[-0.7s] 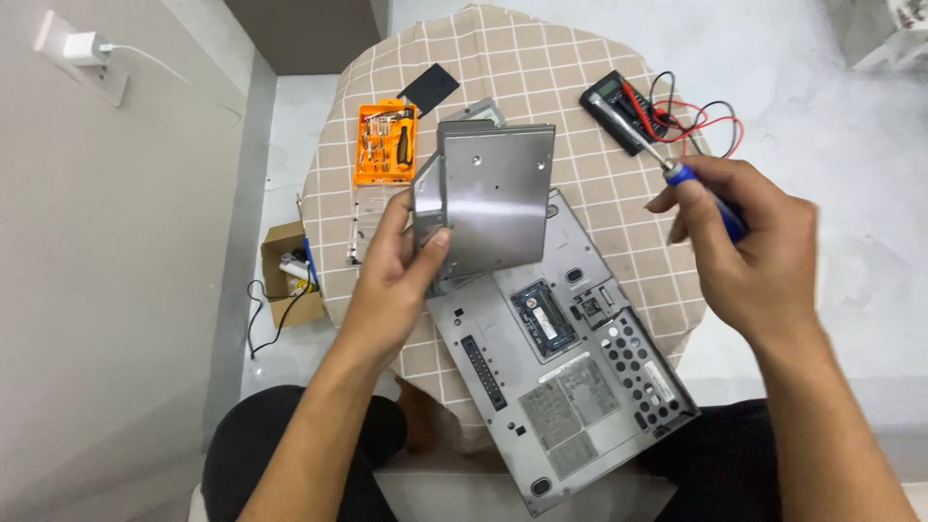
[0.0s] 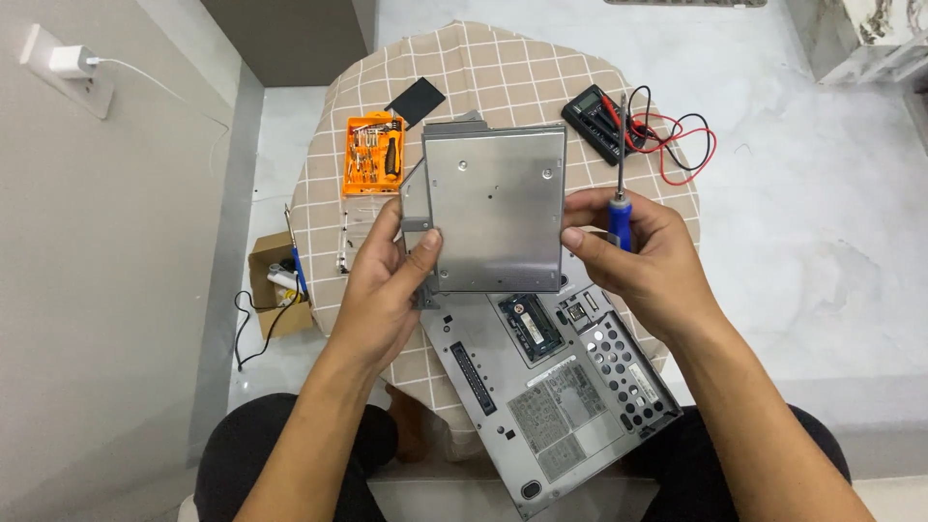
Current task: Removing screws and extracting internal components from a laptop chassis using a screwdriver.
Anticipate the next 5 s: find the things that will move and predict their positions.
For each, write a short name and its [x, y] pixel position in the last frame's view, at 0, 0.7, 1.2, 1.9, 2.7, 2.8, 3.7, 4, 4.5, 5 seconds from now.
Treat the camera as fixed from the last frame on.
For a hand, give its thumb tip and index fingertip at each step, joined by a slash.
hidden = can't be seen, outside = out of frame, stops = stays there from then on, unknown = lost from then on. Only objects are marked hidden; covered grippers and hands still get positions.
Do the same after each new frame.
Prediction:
gray metal optical drive: [489, 210] [514, 224] [516, 235] [481, 251] [518, 330] [519, 339] [532, 313] [519, 299] stops
blue-handled screwdriver: [621, 206] [641, 203] [657, 209] [601, 235] [657, 217] [789, 146] [688, 222] [682, 236] [633, 279] [612, 296]
narrow gray drive faceplate: [490, 294] [476, 175] [481, 175] [475, 176] [705, 137] [737, 132] [620, 213] [608, 230] [543, 239] [537, 244]
left hand: [426, 234]/[424, 191] [394, 228]/[492, 274] [388, 239]/[475, 308] [440, 229]/[451, 204] [520, 305]/[516, 289] [511, 317]/[511, 300] [489, 339]/[492, 309] [489, 301]/[490, 266] [506, 282]/[510, 259] [502, 275]/[509, 258]
right hand: [568, 238]/[567, 205] [580, 214]/[590, 203] [598, 221]/[604, 221] [561, 249]/[571, 238] [610, 224]/[601, 231] [725, 154]/[705, 181] [625, 243]/[627, 214] [606, 255]/[616, 231] [560, 256]/[569, 242] [554, 255]/[558, 250]

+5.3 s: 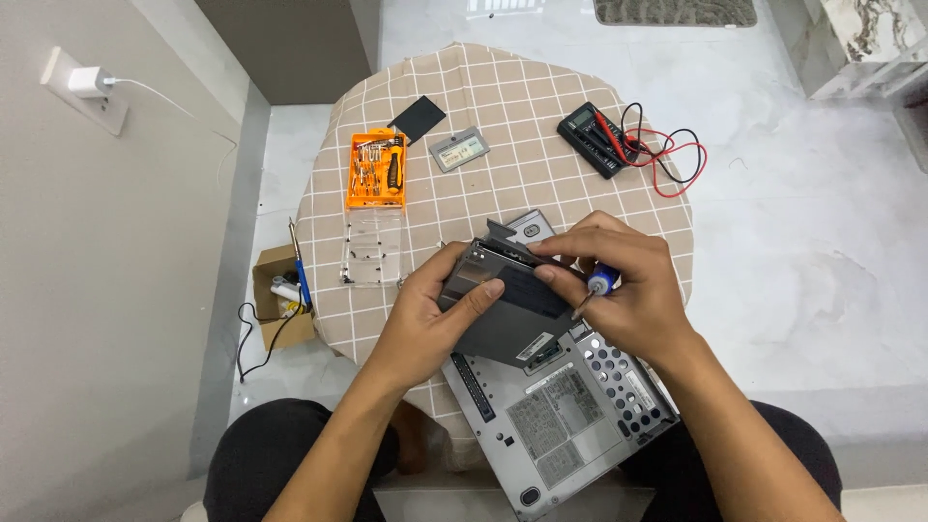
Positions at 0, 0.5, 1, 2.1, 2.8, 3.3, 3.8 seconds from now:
gray metal optical drive: [510, 306] [505, 303] [508, 303] [475, 276] [516, 260] [484, 94] [493, 107]
blue-handled screwdriver: [599, 284] [606, 272] [607, 281] [622, 243] [612, 196] [646, 159] [678, 257]
narrow gray drive faceplate: [528, 248] [522, 246] [523, 248] [479, 212] [499, 194] [444, 86] [455, 105]
left hand: [497, 279]/[503, 266] [498, 280]/[503, 264] [502, 283]/[505, 265] [440, 232]/[441, 222] [473, 199]/[474, 191] [445, 96]/[438, 94] [480, 184]/[471, 182]
right hand: [535, 263]/[534, 249] [536, 261]/[531, 250] [534, 263]/[530, 252] [545, 251]/[548, 218] [559, 207]/[560, 170] [629, 172]/[622, 161] [651, 250]/[644, 260]

